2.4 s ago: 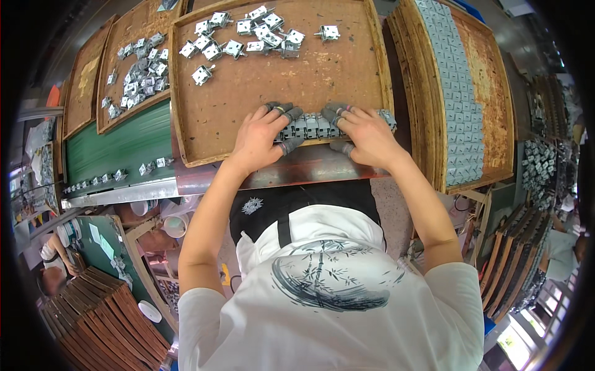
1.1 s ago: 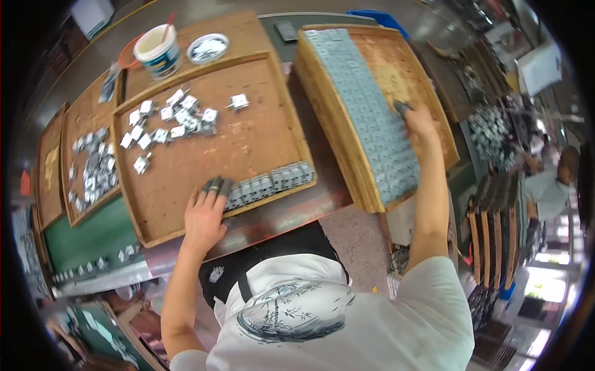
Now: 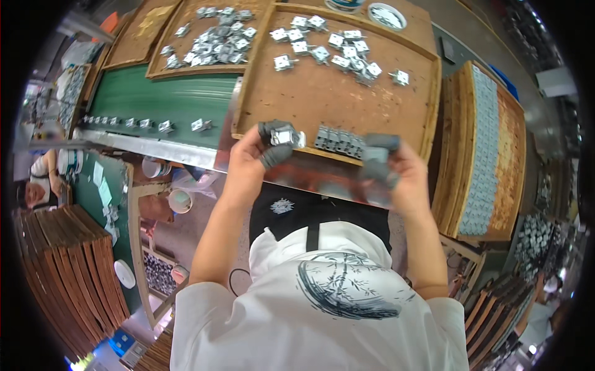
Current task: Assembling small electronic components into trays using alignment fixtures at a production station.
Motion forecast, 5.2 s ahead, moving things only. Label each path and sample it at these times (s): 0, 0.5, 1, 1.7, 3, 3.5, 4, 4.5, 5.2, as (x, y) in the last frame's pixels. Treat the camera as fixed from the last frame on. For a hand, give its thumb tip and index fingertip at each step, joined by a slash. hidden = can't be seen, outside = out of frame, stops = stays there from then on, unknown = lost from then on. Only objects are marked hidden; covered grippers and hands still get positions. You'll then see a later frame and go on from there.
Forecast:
silver metal switch mechanism: (284, 137) (355, 169) (357, 159) (313, 124) hidden hidden hidden hidden hidden
gray plastic housing: (375, 155) (365, 172) (356, 161) (312, 127) (315, 135) stops
silver metal switch mechanism: (199, 125) (199, 125) (199, 125) (199, 125) (208, 125) (295, 136) (356, 166) (352, 165) (260, 121)
gray plastic housing: hidden hidden hidden hidden (510, 179) (384, 150) (382, 168) (375, 168) (282, 125)
left hand: (284, 147)/(284, 126) (340, 181)/(349, 158) (342, 182)/(341, 159) (305, 140)/(311, 115) (208, 125)/(205, 118) (294, 148)/(289, 122) (350, 178)/(356, 153) (349, 183)/(355, 148) (259, 133)/(270, 111)
right hand: (375, 161)/(379, 138) (364, 181)/(377, 172) (358, 174)/(365, 165) (425, 175)/(426, 170) (515, 174)/(512, 170) (379, 155)/(381, 138) (368, 180)/(381, 171) (355, 179)/(368, 166) (501, 190)/(500, 189)

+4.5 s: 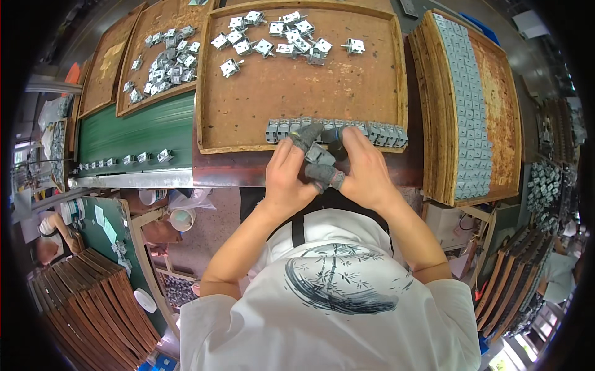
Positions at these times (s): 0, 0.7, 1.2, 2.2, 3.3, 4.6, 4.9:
silver metal switch mechanism: (316, 153) (229, 129) hidden hidden hidden hidden hidden
gray plastic housing: (322, 157) (236, 131) (261, 132) stops
silver metal switch mechanism: (230, 68) (230, 68) (230, 68) (234, 66) (306, 146) (237, 135) hidden
gray plastic housing: hidden hidden (495, 151) (375, 133) (319, 145) (234, 138) (241, 135)
left hand: (319, 172)/(313, 135) (227, 141)/(233, 117) (249, 117)/(253, 96) (239, 71)/(237, 64) (310, 163)/(310, 133) (231, 141)/(248, 115) (235, 143)/(240, 119)
right hand: (322, 167)/(334, 150) (498, 144)/(497, 142) (496, 145)/(493, 143) (371, 126)/(368, 114) (331, 156)/(331, 147) (500, 162)/(500, 160) (493, 157)/(492, 151)

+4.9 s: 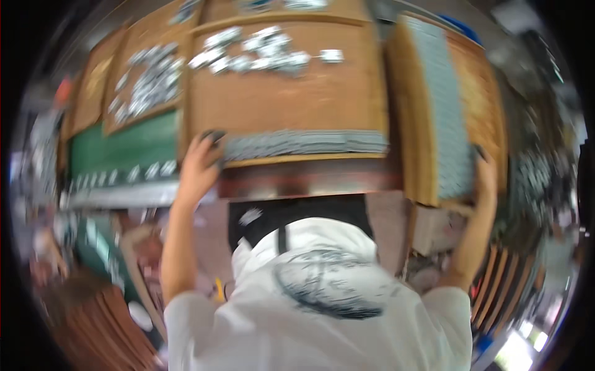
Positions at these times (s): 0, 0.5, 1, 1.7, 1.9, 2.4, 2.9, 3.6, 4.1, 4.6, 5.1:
silver metal switch mechanism: hidden (166, 166) (218, 163) (265, 168) (273, 166) (272, 160) (281, 176) (220, 142) hidden hidden hidden
gray plastic housing: hidden (456, 130) (286, 159) (284, 168) (284, 165) (278, 159) (282, 177) (220, 144) (219, 153) stops
silver metal switch mechanism: hidden hidden hidden hidden hidden hidden hidden hidden hidden (176, 152) (268, 168)
gray plastic housing: hidden hidden hidden hidden hidden hidden hidden hidden (495, 158) (334, 133) (294, 168)
left hand: (212, 163)/(215, 139) (168, 170)/(162, 161) (222, 173)/(215, 151) (264, 186)/(264, 157) (269, 182)/(269, 153) (274, 182)/(268, 146) (287, 191)/(282, 151) (211, 151)/(222, 133) (152, 160)/(148, 155) (176, 161)/(172, 144) (270, 181)/(268, 155)
right hand: (473, 148)/(471, 143) (455, 127)/(456, 116) (291, 168)/(290, 143) (288, 178)/(298, 164) (291, 172)/(300, 161) (285, 169)/(293, 159) (280, 191)/(283, 168) (476, 161)/(477, 159) (492, 151)/(493, 147) (327, 136)/(325, 118) (295, 176)/(303, 166)

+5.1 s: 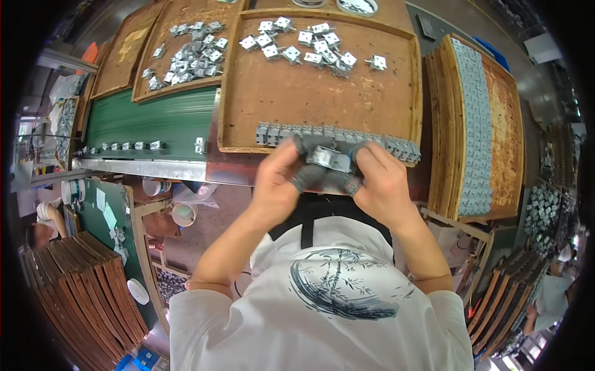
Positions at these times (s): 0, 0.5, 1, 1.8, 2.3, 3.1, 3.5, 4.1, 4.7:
silver metal switch mechanism: (323, 157) (339, 159) (315, 161) (251, 130) hidden hidden hidden hidden hidden
gray plastic housing: (341, 162) (349, 160) (319, 162) (253, 131) (260, 142) (255, 134) stops
silver metal switch mechanism: hidden hidden hidden hidden hidden (199, 139) (266, 144) (313, 161) (316, 163)
gray plastic housing: hidden hidden hidden hidden (485, 195) (433, 151) (350, 149) (331, 162) (317, 165)
left hand: (322, 170)/(325, 144) (332, 173)/(340, 147) (320, 180)/(318, 137) (233, 136)/(254, 121) (255, 146)/(264, 116) (204, 140)/(201, 132) (249, 141)/(262, 120) (313, 174)/(316, 150) (320, 182)/(314, 142)
right hand: (346, 169)/(357, 161) (353, 170)/(362, 159) (315, 173)/(329, 155) (461, 172)/(458, 170) (489, 194)/(491, 191) (436, 148)/(436, 136) (347, 159)/(350, 132) (337, 175)/(347, 163) (316, 175)/(325, 159)

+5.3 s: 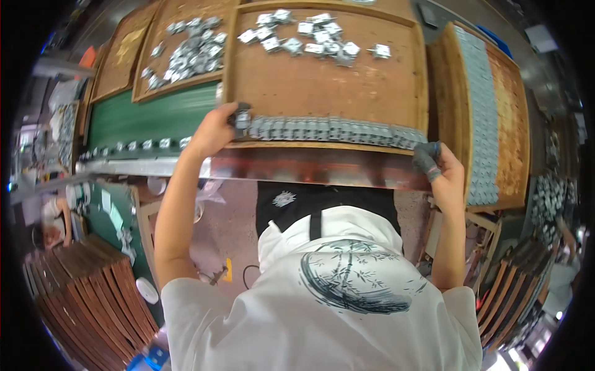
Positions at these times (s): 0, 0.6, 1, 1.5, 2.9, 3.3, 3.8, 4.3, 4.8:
silver metal switch mechanism: hidden hidden hidden (190, 143) (298, 132) (307, 141) (294, 135) (289, 159) (268, 174)
gray plastic housing: hidden (488, 183) (503, 193) (430, 144) (326, 138) (319, 142) (304, 135) (294, 160) (279, 177)
left hand: (227, 131)/(243, 109) (212, 135)/(237, 113) (189, 128)/(189, 117) (198, 142)/(198, 131) (300, 151)/(298, 126) (306, 157)/(306, 129) (298, 162)/(287, 121) (297, 175)/(286, 134) (294, 190)/(272, 151)
right hand: (420, 157)/(419, 154) (492, 186)/(494, 181) (509, 193)/(511, 188) (429, 138)/(428, 126) (337, 152)/(343, 140) (330, 151)/(330, 141) (313, 147)/(315, 138) (283, 176)/(297, 162) (277, 196)/(279, 174)

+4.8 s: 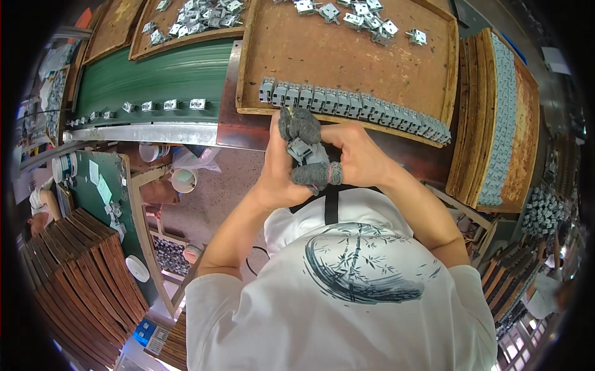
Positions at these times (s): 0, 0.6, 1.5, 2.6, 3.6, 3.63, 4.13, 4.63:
silver metal switch mechanism: (299, 149) (245, 79) hidden hidden hidden hidden hidden hidden
gray plastic housing: (311, 154) (244, 83) hidden (255, 91) stops
silver metal switch mechanism: (198, 104) (198, 104) (198, 104) (207, 99) (429, 126) (426, 126) (423, 145) (397, 133)
gray plastic housing: hidden hidden hidden (499, 166) (380, 126) (379, 126) (378, 146) (358, 140)
left hand: (329, 171)/(309, 124) (236, 91)/(248, 63) (264, 112)/(282, 76) (211, 100)/(204, 92) (361, 138)/(369, 109) (361, 139)/(369, 109) (373, 165)/(381, 111) (349, 145)/(356, 107)
right hand: (308, 175)/(309, 150) (312, 160)/(319, 145) (465, 181)/(464, 178) (503, 165)/(503, 155) (386, 137)/(396, 127) (386, 136)/(394, 127) (367, 160)/(373, 137) (371, 144)/(380, 125)

